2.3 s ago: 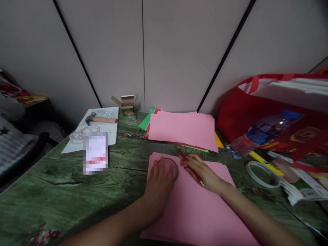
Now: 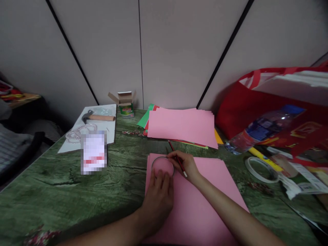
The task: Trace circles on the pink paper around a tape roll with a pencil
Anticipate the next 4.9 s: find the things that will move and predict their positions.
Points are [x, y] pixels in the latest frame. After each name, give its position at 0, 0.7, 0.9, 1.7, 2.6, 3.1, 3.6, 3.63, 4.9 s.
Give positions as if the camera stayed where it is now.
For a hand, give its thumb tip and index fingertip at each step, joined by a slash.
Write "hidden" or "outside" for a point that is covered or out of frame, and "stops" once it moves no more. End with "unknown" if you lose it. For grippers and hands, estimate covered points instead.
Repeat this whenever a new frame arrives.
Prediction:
red pencil: [177, 158] [176, 157] [177, 158] [171, 137] [166, 138] [153, 139] [150, 142] [150, 142] [173, 137]
left hand: [167, 189]/[171, 178] [167, 181]/[172, 169] [167, 180]/[173, 168] [163, 180]/[173, 168] [163, 182]/[174, 168] [165, 183]/[174, 169] [165, 183]/[175, 170] [165, 183]/[175, 170] [162, 180]/[173, 170]
right hand: [169, 158]/[168, 159] [169, 159]/[168, 159] [169, 157]/[168, 157] [162, 141]/[164, 141] [159, 146]/[159, 144] [150, 150]/[147, 148] [149, 152]/[146, 152] [149, 152]/[146, 152] [166, 146]/[166, 147]

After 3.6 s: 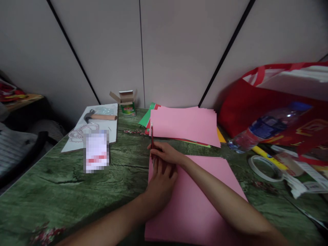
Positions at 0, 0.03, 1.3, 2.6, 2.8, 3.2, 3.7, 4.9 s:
red pencil: [152, 141] [152, 141] [174, 136] [202, 170] [202, 179] [198, 199] [203, 213] [184, 214]
left hand: [167, 181]/[177, 168] [167, 181]/[177, 169] [164, 178]/[175, 169] [162, 168]/[170, 171] [163, 170]/[170, 169] [164, 172]/[174, 166] [163, 171]/[173, 165] [161, 165]/[173, 165]
right hand: [151, 151]/[148, 151] [151, 151]/[148, 151] [168, 144]/[167, 145] [185, 166]/[182, 164] [184, 170]/[182, 167] [186, 182]/[180, 179] [183, 199]/[179, 195] [176, 200]/[168, 195]

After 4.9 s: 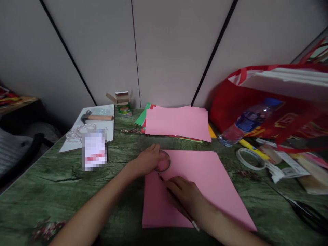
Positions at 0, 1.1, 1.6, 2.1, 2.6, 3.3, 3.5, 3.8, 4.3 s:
red pencil: [177, 202] [175, 203] [160, 197] [161, 199] [191, 147] [144, 146] [144, 149] [146, 138] [239, 161]
left hand: [157, 160]/[168, 159] [157, 160]/[168, 160] [157, 161]/[167, 160] [156, 160]/[167, 160] [161, 165]/[167, 163] [163, 175]/[168, 160] [162, 175]/[168, 161] [163, 175]/[169, 160] [158, 176]/[169, 161]
right hand: [170, 190]/[163, 187] [172, 196]/[162, 191] [160, 188]/[151, 178] [161, 192]/[153, 183] [184, 148]/[181, 148] [144, 150]/[139, 149] [143, 151]/[139, 150] [147, 143]/[144, 142] [223, 158]/[221, 156]

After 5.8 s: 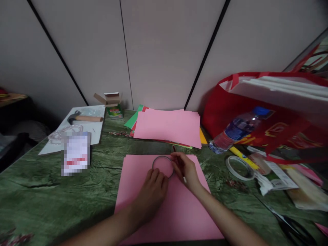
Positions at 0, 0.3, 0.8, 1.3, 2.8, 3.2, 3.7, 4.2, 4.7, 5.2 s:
red pencil: [179, 164] [180, 165] [182, 165] [184, 163] [162, 141] [165, 141] [174, 140] [186, 148] [191, 154] [196, 165]
left hand: [160, 186]/[166, 181] [160, 187]/[169, 182] [161, 186]/[168, 183] [163, 184]/[173, 175] [168, 180]/[174, 165] [167, 177]/[174, 165] [167, 178]/[173, 167] [166, 176]/[173, 167] [168, 172]/[169, 171] [168, 173]/[168, 173]
right hand: [173, 161]/[171, 156] [173, 163]/[172, 157] [173, 160]/[173, 157] [176, 157]/[175, 155] [157, 143]/[156, 145] [160, 143]/[160, 147] [168, 141]/[168, 146] [179, 147]/[179, 151] [187, 153]/[185, 154] [186, 162]/[183, 165]

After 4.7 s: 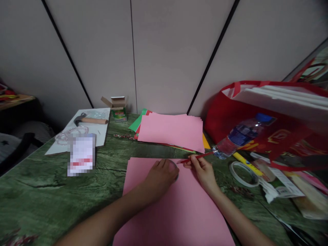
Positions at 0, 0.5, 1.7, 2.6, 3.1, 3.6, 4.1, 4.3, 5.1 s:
red pencil: [195, 158] [201, 169] [190, 212] [203, 210] [184, 218] [179, 213] [183, 216] [187, 218] [181, 145]
left hand: [173, 176]/[173, 175] [172, 177]/[172, 177] [170, 175]/[173, 175] [170, 173]/[172, 174] [168, 173]/[173, 172] [168, 172]/[171, 173] [168, 173]/[173, 172] [168, 173]/[172, 172] [171, 184]/[175, 172]
right hand: [192, 157]/[189, 158] [191, 165]/[188, 169] [180, 206]/[173, 202] [192, 202]/[187, 199] [177, 211]/[169, 204] [175, 206]/[165, 198] [178, 210]/[168, 203] [181, 212]/[170, 204] [176, 147]/[173, 150]

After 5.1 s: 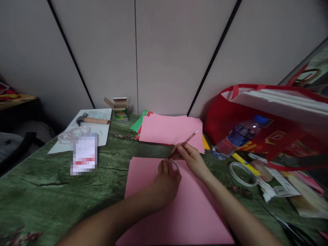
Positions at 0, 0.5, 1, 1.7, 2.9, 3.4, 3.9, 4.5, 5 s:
red pencil: [183, 144] [151, 156] [151, 154] [163, 142] [209, 156] [214, 169] [200, 165] [206, 166] [206, 167]
thin tape roll: [169, 171] [168, 171] [168, 171] [169, 171] [168, 170] [167, 169] [156, 166] [168, 167] [182, 171]
neat stack of pink paper: [169, 197] [169, 197] [169, 197] [169, 197] [169, 197] [169, 197] [156, 192] stops
left hand: [173, 183]/[176, 171] [172, 186]/[179, 172] [174, 186]/[180, 170] [177, 184]/[179, 174] [174, 183]/[177, 172] [169, 183]/[172, 174] [152, 182]/[164, 163] [163, 176]/[174, 163] [180, 183]/[182, 173]
right hand: [178, 146]/[175, 150] [150, 161]/[147, 161] [150, 157]/[147, 157] [160, 146]/[159, 147] [204, 156]/[203, 161] [210, 168]/[206, 172] [196, 164]/[194, 168] [203, 164]/[202, 167] [204, 163]/[203, 168]

